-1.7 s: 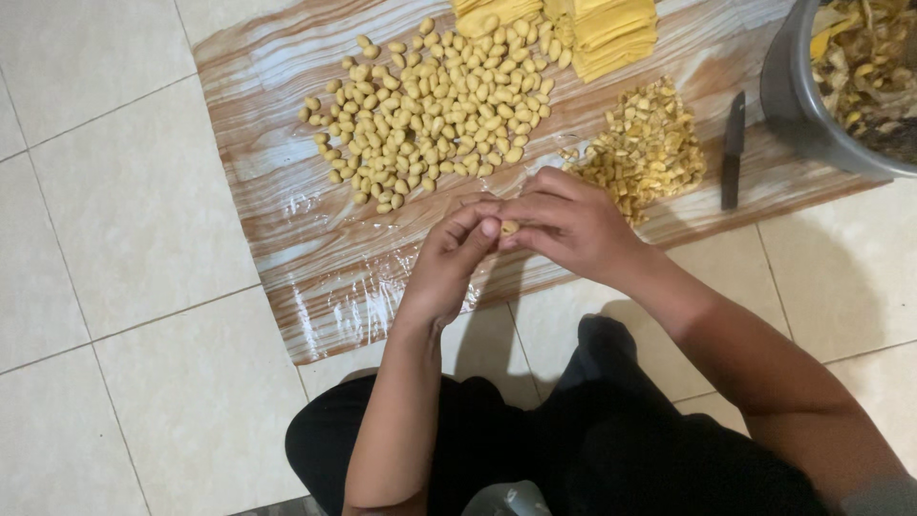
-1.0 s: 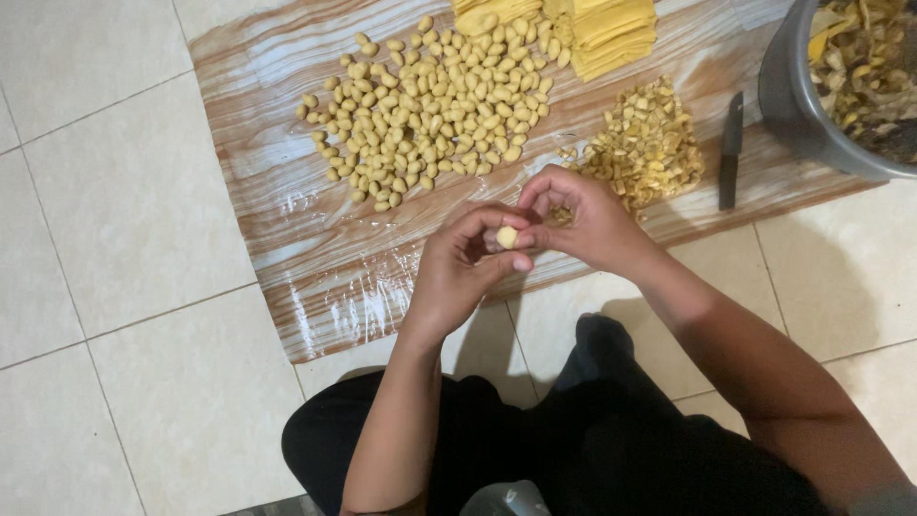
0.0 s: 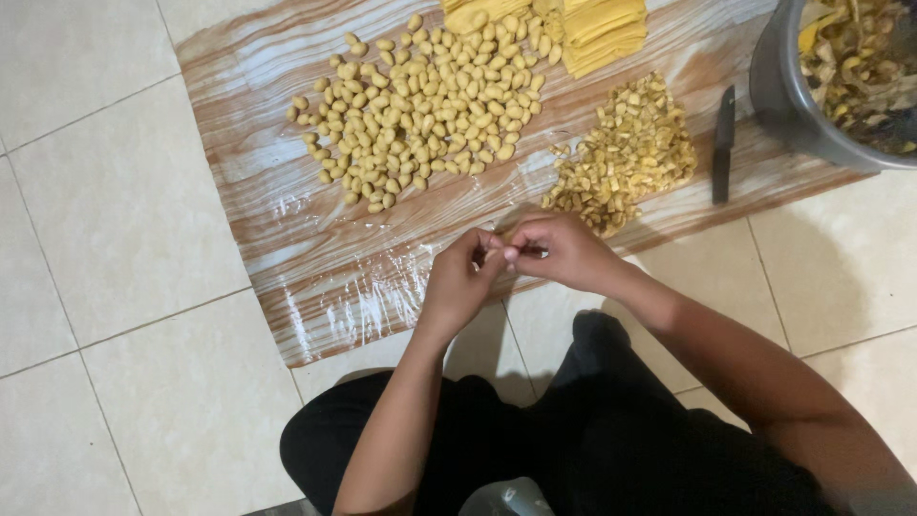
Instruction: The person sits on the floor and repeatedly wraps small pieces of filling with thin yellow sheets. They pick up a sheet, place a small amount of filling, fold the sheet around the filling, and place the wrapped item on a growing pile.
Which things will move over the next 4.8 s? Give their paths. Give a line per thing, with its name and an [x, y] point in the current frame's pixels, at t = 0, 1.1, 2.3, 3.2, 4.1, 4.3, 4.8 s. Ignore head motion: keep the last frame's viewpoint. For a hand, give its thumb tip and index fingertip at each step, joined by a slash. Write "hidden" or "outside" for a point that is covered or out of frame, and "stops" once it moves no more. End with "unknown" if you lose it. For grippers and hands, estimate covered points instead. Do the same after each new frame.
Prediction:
small yellow wrapped dough piece: [506, 247] [445, 184] stops
thin yellow dough wrapper: hidden [492, 245] [512, 225] [514, 232] [534, 222] hidden hidden
thin yellow dough wrapper: hidden hidden hidden hidden hidden [504, 213] [474, 244]
left hand: [506, 249]/[502, 248] [475, 233]/[469, 230] [501, 220]/[498, 207] [504, 224]/[490, 198] [503, 225]/[509, 197] [505, 228]/[505, 221] [485, 258]/[480, 247]
right hand: [509, 265]/[512, 256] [538, 179]/[541, 169] [509, 241]/[512, 215] [525, 235]/[515, 215] [530, 222]/[526, 208] [547, 165]/[543, 156] [543, 207]/[541, 205]

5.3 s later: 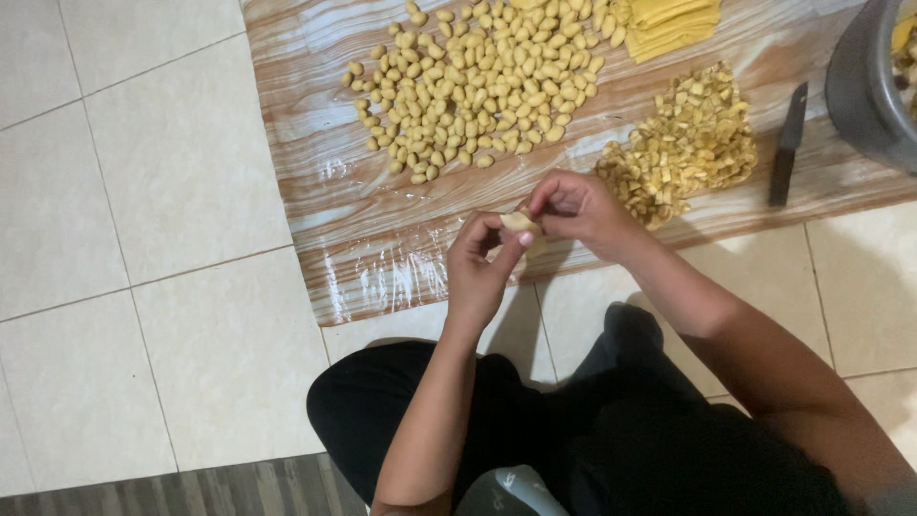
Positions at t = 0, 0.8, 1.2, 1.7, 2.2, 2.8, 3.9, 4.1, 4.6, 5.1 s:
thin yellow dough wrapper: [519, 224] [524, 235] [541, 224] [558, 227] [573, 249] hidden hidden hidden hidden hidden
thin yellow dough wrapper: hidden hidden hidden hidden hidden [551, 240] [565, 211] [570, 218] stops
left hand: [529, 236]/[515, 232] [513, 226]/[505, 212] [534, 229]/[539, 213] [549, 219]/[540, 195] [565, 247]/[558, 246] [553, 242]/[550, 241] [562, 212]/[568, 200] [561, 212]/[558, 191] [566, 221]/[570, 203] [566, 218]/[557, 181]
right hand: [538, 221]/[535, 208] [523, 253]/[519, 215] [544, 224]/[549, 215] [557, 241]/[553, 212] [569, 260]/[575, 252] [633, 144]/[636, 129] [572, 225]/[562, 191] [567, 227]/[574, 210] [579, 220]/[580, 202] [571, 236]/[572, 207]

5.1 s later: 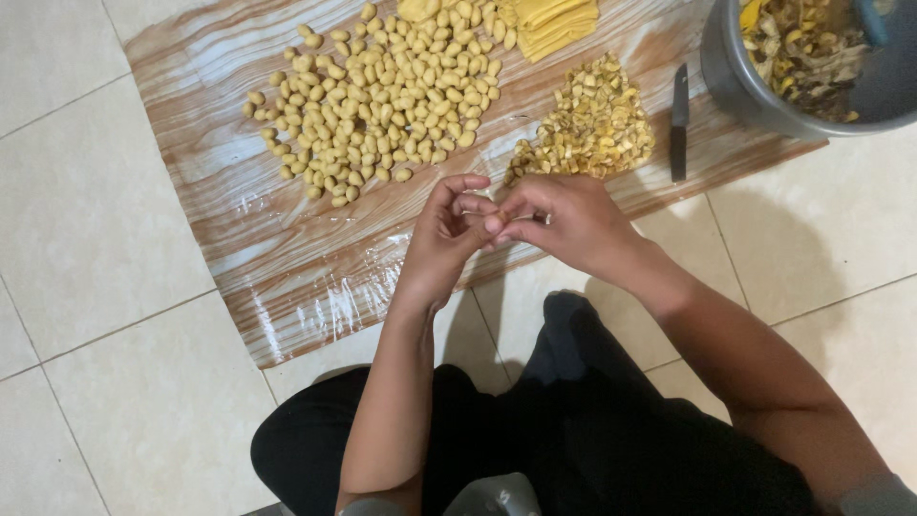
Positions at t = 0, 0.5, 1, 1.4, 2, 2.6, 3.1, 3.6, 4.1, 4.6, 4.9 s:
thin yellow dough wrapper: [500, 219] [490, 224] [510, 144] [507, 95] [507, 95] [507, 95] hidden hidden hidden hidden hidden
left hand: [493, 216]/[480, 181] [492, 233]/[489, 217] [437, 245]/[435, 229] [341, 266]/[327, 265] [329, 282]/[314, 279] [334, 279]/[319, 278] [337, 281]/[321, 281] stops
right hand: [499, 233]/[496, 205] [504, 227]/[501, 218] [515, 156]/[524, 146] [565, 149]/[565, 149] [540, 130]/[539, 122] [534, 84]/[526, 80] [511, 83]/[496, 65] [507, 92]/[500, 75] [498, 163]/[488, 150] [493, 155]/[494, 157] [500, 189]/[490, 181]

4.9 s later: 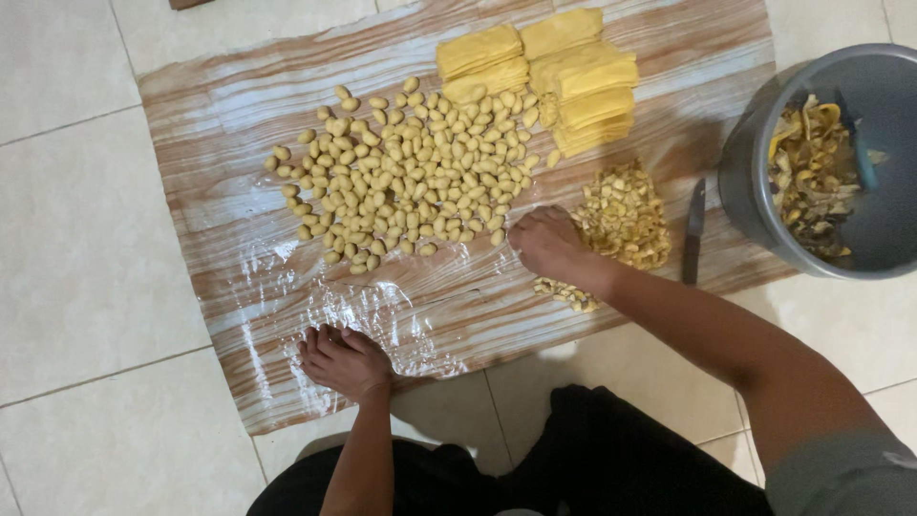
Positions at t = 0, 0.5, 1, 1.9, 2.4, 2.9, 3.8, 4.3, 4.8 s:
bunch of yellow dough sheets: [598, 75] [598, 75] [586, 76] [575, 6] [569, 10] stops
left hand: [344, 330]/[324, 325] [344, 324]/[325, 323] [344, 325]/[325, 323] [346, 320]/[326, 317] [345, 320]/[324, 318] [342, 317]/[322, 316] [343, 317]/[322, 315] [349, 349]/[328, 359] [353, 511]/[338, 512]
right hand: [524, 248]/[513, 238] [587, 97]/[591, 76] [574, 99]/[576, 65] [568, 38]/[553, 17] [559, 75]/[562, 54] [569, 99]/[568, 79] [583, 135]/[581, 98] [510, 144]/[491, 110] [391, 119]/[369, 94]

